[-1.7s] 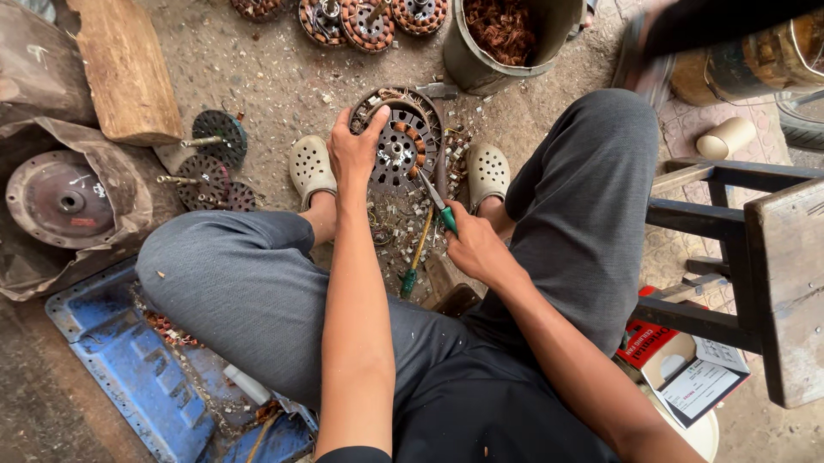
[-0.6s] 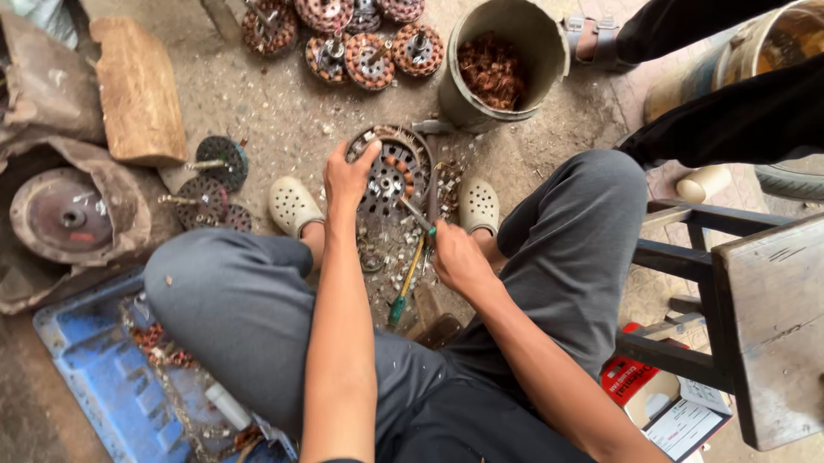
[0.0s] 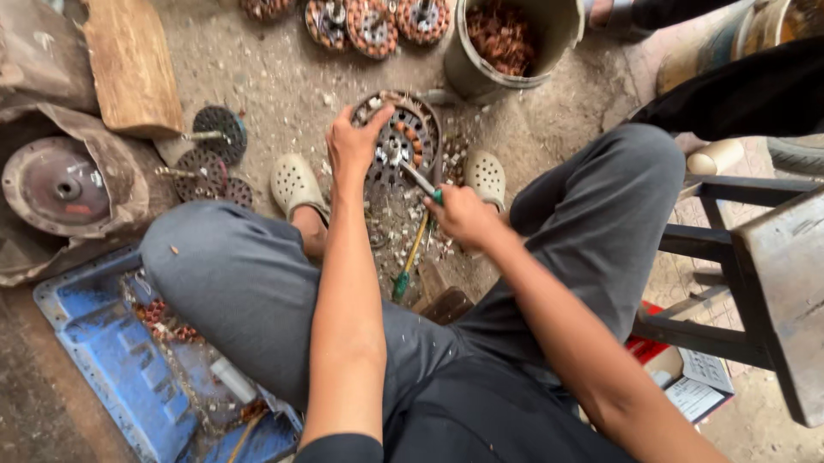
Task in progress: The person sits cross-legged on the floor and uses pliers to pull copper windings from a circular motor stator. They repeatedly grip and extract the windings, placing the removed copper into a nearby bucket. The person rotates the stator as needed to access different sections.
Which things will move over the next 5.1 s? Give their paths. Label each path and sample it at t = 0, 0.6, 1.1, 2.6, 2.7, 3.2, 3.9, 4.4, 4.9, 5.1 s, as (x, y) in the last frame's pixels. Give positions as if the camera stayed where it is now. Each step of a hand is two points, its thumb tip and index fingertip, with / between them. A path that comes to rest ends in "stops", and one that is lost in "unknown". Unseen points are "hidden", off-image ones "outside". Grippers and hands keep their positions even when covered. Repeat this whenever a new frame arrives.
green-handled pliers: (433, 192) (442, 196) (443, 194) (482, 161) (473, 166) (447, 215) (450, 207) (459, 225) (460, 200) (459, 189)
right hand: (428, 204)/(445, 208) (436, 216)/(451, 207) (442, 206)/(455, 206) (477, 188)/(471, 155) (480, 201)/(467, 161) (450, 222)/(441, 220) (451, 206)/(444, 211) (459, 243)/(463, 244) (461, 210)/(470, 215) (462, 197)/(473, 200)

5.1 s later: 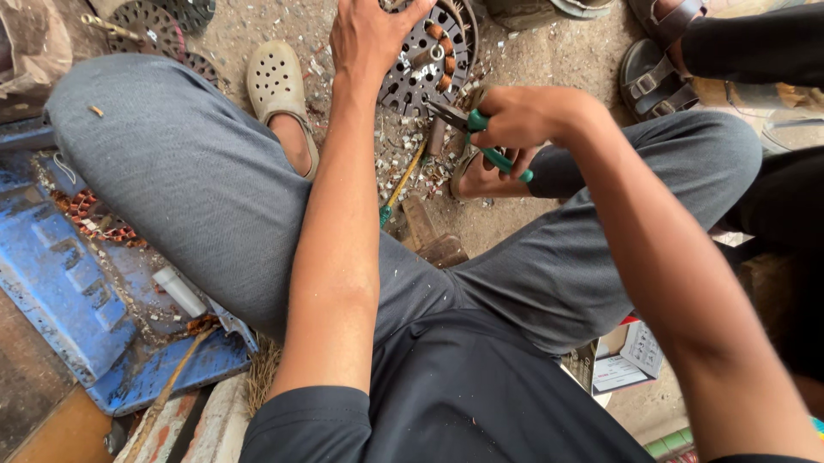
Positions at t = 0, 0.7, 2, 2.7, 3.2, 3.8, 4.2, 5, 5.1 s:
green-handled pliers: (476, 127) (508, 166) (473, 127) (494, 91) (467, 126) (437, 134) (641, 5) (475, 132) (467, 136)
round slotted motor stator: (416, 67) (416, 72) (411, 66) (417, 67) (417, 67) (424, 59) (425, 49) stops
copper winding coil: (443, 82) (443, 82) (443, 82) (450, 77) (456, 68) (443, 16) hidden hidden hidden
left hand: (431, 3)/outside (430, 6)/outside (439, 8)/outside (441, 2)/outside (439, 5)/outside outside outside stops
right hand: (478, 138)/(487, 145) (507, 180)/(521, 186) (470, 126)/(462, 148) (497, 113)/(518, 75) (496, 117)/(447, 143) (466, 138)/(430, 173) (610, 48)/outside (482, 148)/(466, 130) (474, 148)/(459, 138)

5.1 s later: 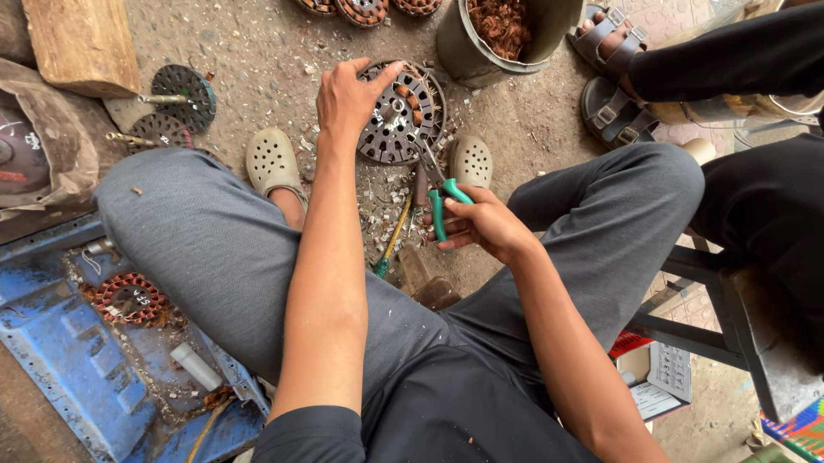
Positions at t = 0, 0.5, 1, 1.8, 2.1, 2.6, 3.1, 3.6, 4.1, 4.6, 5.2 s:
green-handled pliers: (440, 189) (453, 173) (461, 171) (473, 205) (476, 205) (480, 207) (442, 196) (419, 195) (412, 174) (414, 187) (434, 190)
round slotted motor stator: (390, 120) (393, 119) (396, 122) (402, 121) (406, 120) (407, 116) (410, 115) (395, 120) (393, 112) stops
copper winding coil: (417, 117) (417, 117) (417, 117) (417, 117) (417, 117) (417, 117) (417, 117) (406, 149) (400, 139) (411, 132) (405, 134)
left hand: (401, 70)/(363, 62) (402, 68)/(364, 63) (405, 70)/(365, 64) (384, 124)/(387, 109) (412, 119)/(396, 103) (414, 109)/(407, 90) (379, 108)/(379, 74) (388, 63)/(358, 29) (388, 71)/(363, 45) (391, 72)/(361, 44) (386, 71)/(358, 52)
right hand: (447, 199)/(435, 192) (464, 172)/(447, 178) (472, 175)/(457, 182) (475, 227)/(479, 223) (479, 225)/(481, 219) (483, 225)/(482, 217) (444, 215)/(447, 218) (420, 209)/(429, 200) (414, 195)/(419, 186) (420, 181)/(394, 193) (442, 191)/(432, 185)

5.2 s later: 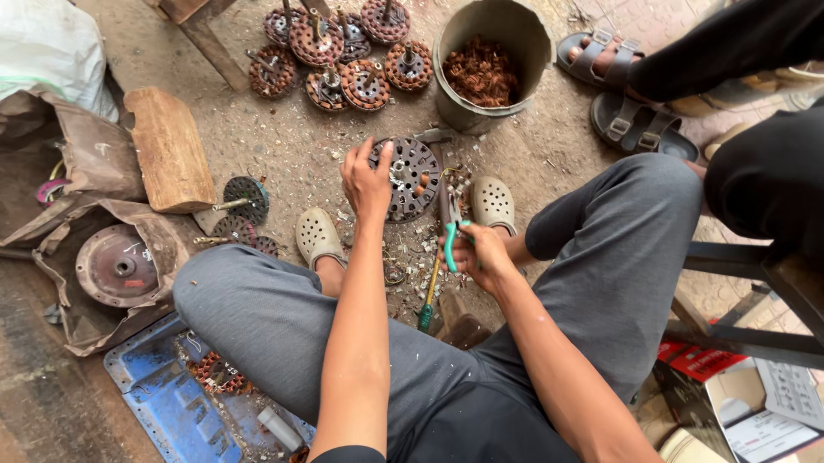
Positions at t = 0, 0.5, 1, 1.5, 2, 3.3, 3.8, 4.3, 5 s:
green-handled pliers: (455, 230) (557, 102) (453, 142) (455, 186) (459, 218) (431, 200) (452, 239) (476, 214) (462, 176)
round slotted motor stator: (404, 175) (409, 180) (402, 157) (381, 157) (384, 179) (390, 181) (397, 172) stops
copper winding coil: (418, 190) (574, 49) hidden hidden hidden hidden hidden hidden hidden
left hand: (391, 147)/(370, 140) (394, 147)/(372, 142) (388, 127)/(369, 127) (366, 122)/(333, 131) (369, 150)/(343, 158) (372, 158)/(349, 157) (379, 150)/(355, 149) (379, 174)/(351, 161) (411, 177)/(406, 166)
right hand: (461, 229)/(453, 226) (538, 136)/(568, 85) (454, 171)/(447, 138) (452, 206)/(439, 166) (458, 245)/(449, 208) (438, 213)/(443, 205) (451, 243)/(455, 257) (474, 219)/(477, 234) (465, 195)/(469, 195)

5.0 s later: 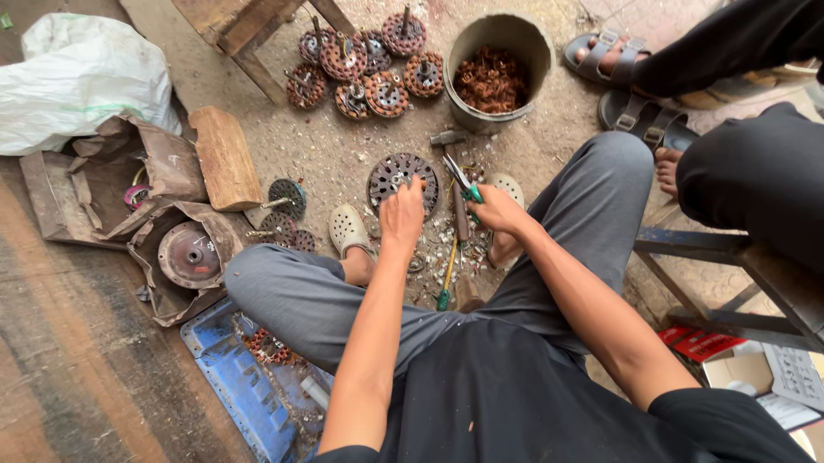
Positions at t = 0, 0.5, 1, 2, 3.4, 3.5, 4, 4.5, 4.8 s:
green-handled pliers: (469, 188) (454, 186) (436, 193) (473, 185) (472, 174) (483, 146) (493, 177) (459, 220) (479, 195)
copper winding coil: (424, 184) (424, 184) (424, 184) (424, 184) (452, 137) (469, 101) hidden hidden hidden
left hand: (420, 190)/(416, 179) (423, 194)/(417, 184) (423, 183)/(418, 176) (392, 184)/(382, 164) (440, 206)/(375, 164) (440, 206)/(375, 164) (442, 207)/(376, 165) (403, 217)/(365, 188) (377, 220)/(359, 201)
right hand: (471, 206)/(475, 205) (453, 199)/(456, 199) (436, 205)/(435, 205) (479, 201)/(480, 196) (467, 173)/(465, 187) (478, 145)/(481, 161) (483, 185)/(481, 189) (456, 224)/(461, 233) (471, 200)/(472, 205)

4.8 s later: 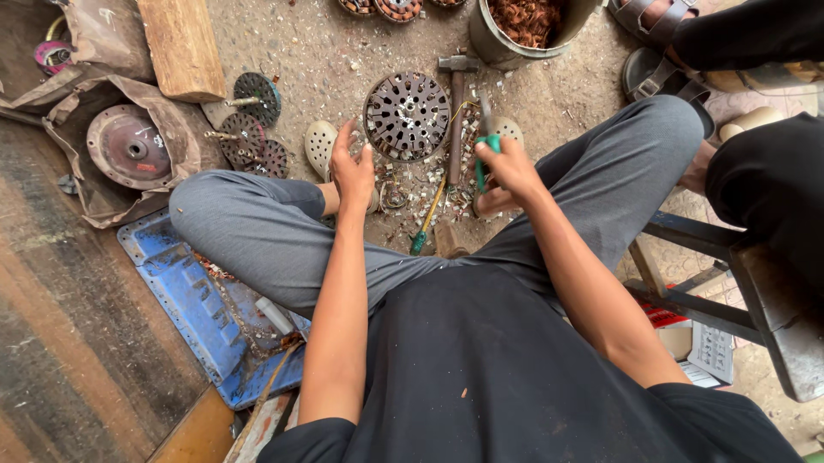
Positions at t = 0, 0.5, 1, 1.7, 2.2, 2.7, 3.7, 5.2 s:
green-handled pliers: (487, 140) (436, 180) (436, 169) (434, 176) (445, 146) (465, 159) (434, 165) (454, 156)
left hand: (367, 145)/(349, 118) (372, 142)/(369, 125) (373, 143)/(372, 127) (378, 141)/(374, 124) (402, 144)/(364, 116) (404, 144)/(362, 111) stops
right hand: (477, 144)/(476, 150) (436, 182)/(429, 186) (436, 168)/(427, 176) (430, 180)/(432, 189) (441, 151)/(453, 170) (463, 158)/(469, 172) (435, 166)/(435, 179) (449, 163)/(468, 175)

